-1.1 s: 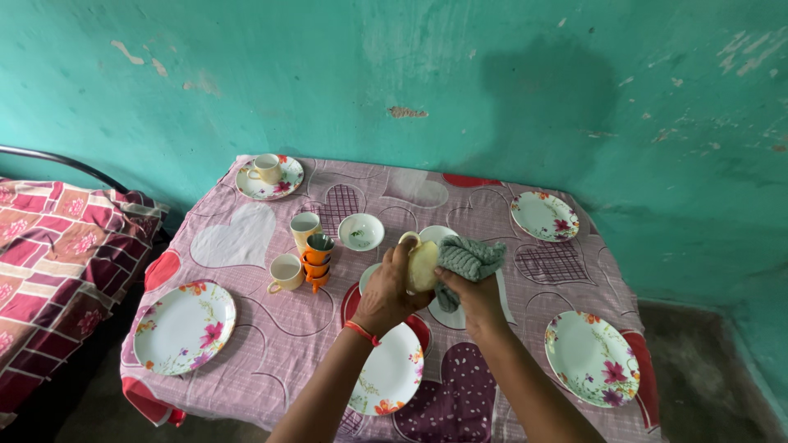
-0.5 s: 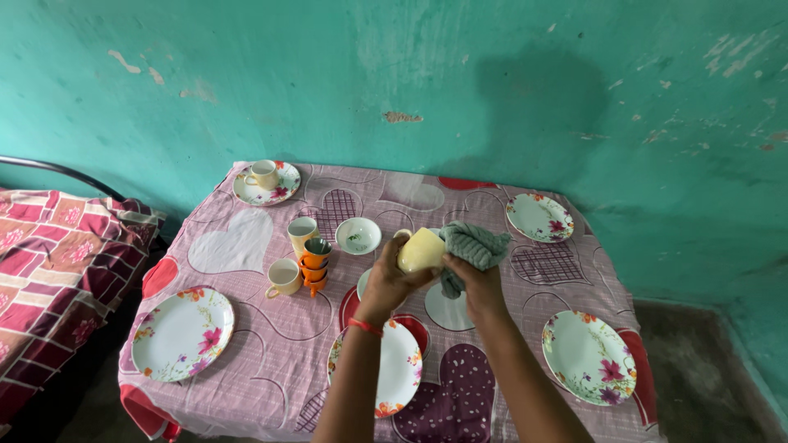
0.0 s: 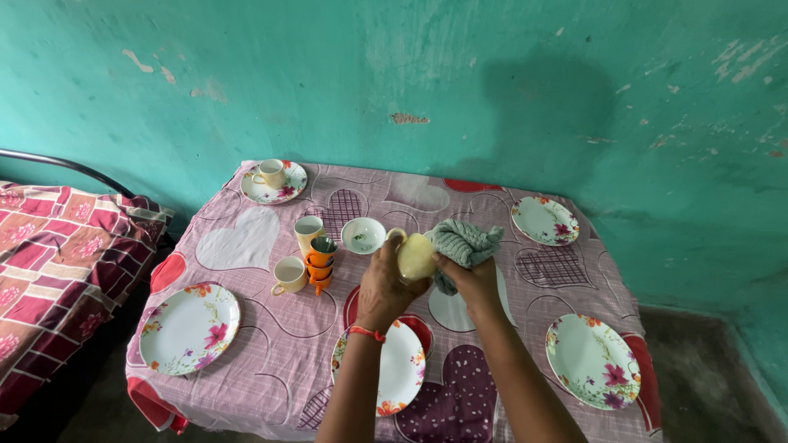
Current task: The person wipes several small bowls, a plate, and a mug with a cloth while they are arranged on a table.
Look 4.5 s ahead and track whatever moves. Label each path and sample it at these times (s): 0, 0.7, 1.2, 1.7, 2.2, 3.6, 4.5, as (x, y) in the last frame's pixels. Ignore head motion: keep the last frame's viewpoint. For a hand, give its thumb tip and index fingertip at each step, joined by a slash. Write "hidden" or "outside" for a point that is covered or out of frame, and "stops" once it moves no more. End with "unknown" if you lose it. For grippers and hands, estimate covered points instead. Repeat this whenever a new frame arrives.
pale yellow mug: (416, 256) (421, 237) (430, 248) (411, 244) (422, 251) (399, 241) (405, 244)
grey-green knitted cloth: (463, 245) (462, 237) (474, 241) (457, 263) (461, 248) (430, 245) (427, 265)
left hand: (427, 282)/(398, 236) (433, 264)/(412, 213) (438, 277)/(418, 224) (425, 270)/(409, 223) (419, 281)/(419, 227) (397, 245)/(402, 247) (399, 243)/(415, 247)
right hand: (437, 256)/(445, 241) (436, 253)/(451, 227) (452, 247)/(455, 233) (434, 277)/(447, 247) (438, 261)/(446, 243) (411, 260)/(424, 244) (427, 282)/(431, 258)

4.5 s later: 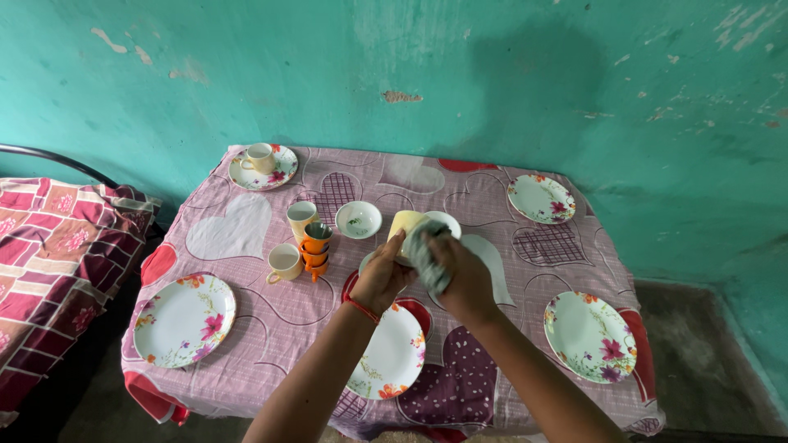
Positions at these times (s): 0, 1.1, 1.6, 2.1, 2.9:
pale yellow mug: (406, 231) (416, 242) (418, 258) (427, 254) (419, 248)
grey-green knitted cloth: (430, 252) (434, 259) (465, 247) (471, 241) (426, 266)
left hand: (400, 231)/(416, 234) (408, 238)/(425, 246) (402, 240)/(427, 255) (427, 249)/(427, 248) (404, 242)/(424, 259)
right hand: (430, 269)/(434, 245) (439, 275)/(440, 246) (448, 269)/(451, 242) (445, 256)/(453, 234) (427, 282)/(428, 250)

